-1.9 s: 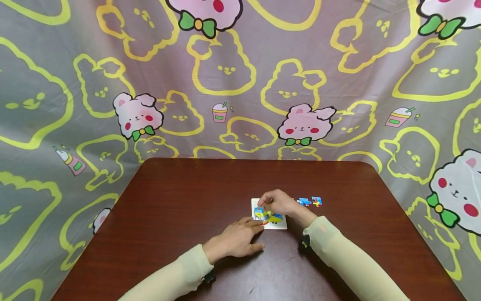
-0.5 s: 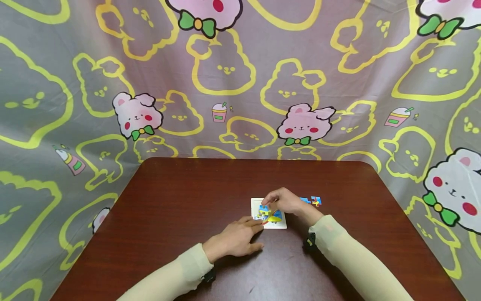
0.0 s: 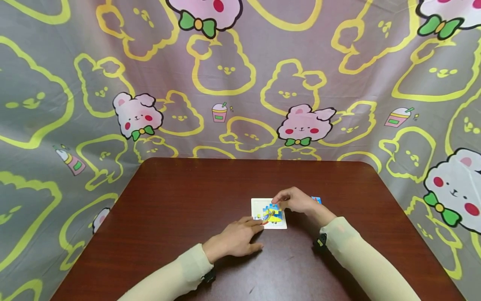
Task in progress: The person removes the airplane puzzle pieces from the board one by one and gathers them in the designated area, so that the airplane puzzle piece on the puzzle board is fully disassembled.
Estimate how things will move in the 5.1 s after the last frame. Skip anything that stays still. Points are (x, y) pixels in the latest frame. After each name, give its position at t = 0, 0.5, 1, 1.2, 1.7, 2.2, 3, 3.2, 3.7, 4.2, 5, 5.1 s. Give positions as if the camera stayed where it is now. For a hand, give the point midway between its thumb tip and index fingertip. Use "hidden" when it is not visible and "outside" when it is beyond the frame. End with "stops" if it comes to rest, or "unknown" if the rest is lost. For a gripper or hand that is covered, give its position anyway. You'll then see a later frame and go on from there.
blue and yellow edge puzzle piece: (274, 208) (286, 208) (291, 211) stops
right hand: (276, 206) (287, 204) (293, 206) (293, 208) (293, 209) (290, 207) (276, 204) (273, 205) (270, 206) stops

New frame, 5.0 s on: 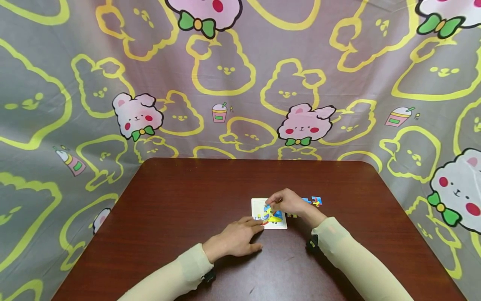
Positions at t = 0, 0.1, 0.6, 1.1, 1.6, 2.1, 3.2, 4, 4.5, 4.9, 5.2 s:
yellow and blue center puzzle piece: (269, 212) (269, 212) (269, 211) (269, 210) (269, 210) (274, 209) (293, 208) (304, 211) (306, 212) stops
right hand: (268, 207) (268, 207) (269, 208) (268, 207) (270, 207) (275, 204) (296, 203) (305, 205) stops

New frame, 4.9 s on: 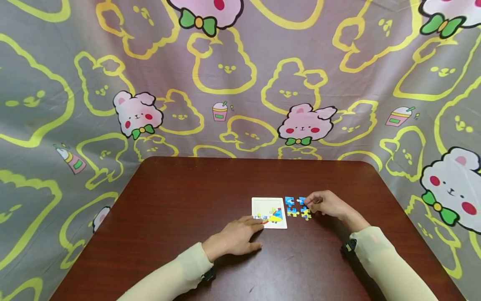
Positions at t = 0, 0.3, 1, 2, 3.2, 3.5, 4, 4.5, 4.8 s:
right hand: (307, 206) (304, 205) (289, 207) (278, 209) (277, 208) (277, 209) (278, 208) stops

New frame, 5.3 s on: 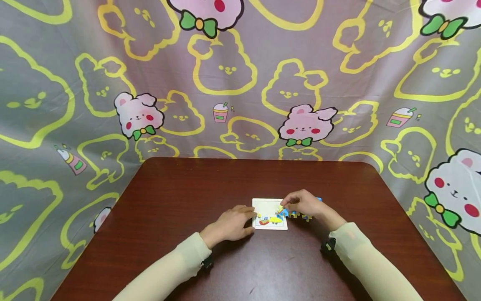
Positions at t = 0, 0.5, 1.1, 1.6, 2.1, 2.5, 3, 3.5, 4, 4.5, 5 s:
blue puzzle piece with airplane tail: (283, 212) (285, 212) (292, 211) (303, 209) (312, 210) (318, 212) stops
right hand: (284, 207) (286, 207) (293, 206) (304, 205) (313, 206) (320, 208) (321, 211) (319, 208) (307, 206) (294, 207) (281, 209)

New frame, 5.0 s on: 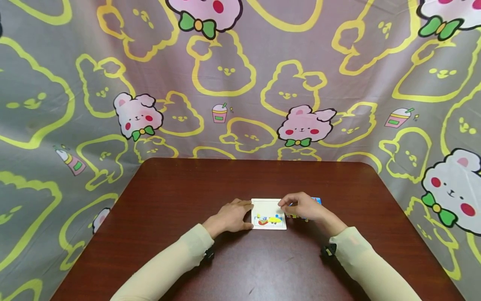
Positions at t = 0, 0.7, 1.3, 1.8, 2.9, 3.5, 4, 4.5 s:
white corner puzzle piece with red patch: (259, 222) (259, 222) (259, 222) (259, 222) (259, 220) (260, 220) (270, 217) (281, 218)
right hand: (281, 210) (269, 213) (263, 217) (262, 218) (260, 217) (261, 216) (271, 213) (283, 214)

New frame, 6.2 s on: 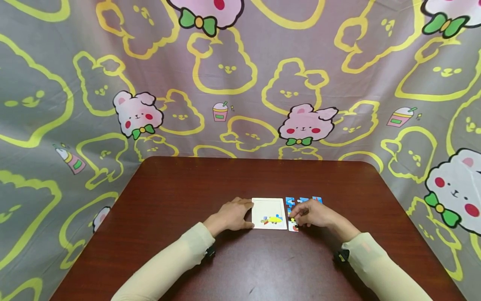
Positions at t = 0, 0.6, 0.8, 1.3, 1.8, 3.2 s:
right hand: (294, 221) (289, 219) (284, 217) (275, 217) (272, 218) (271, 218)

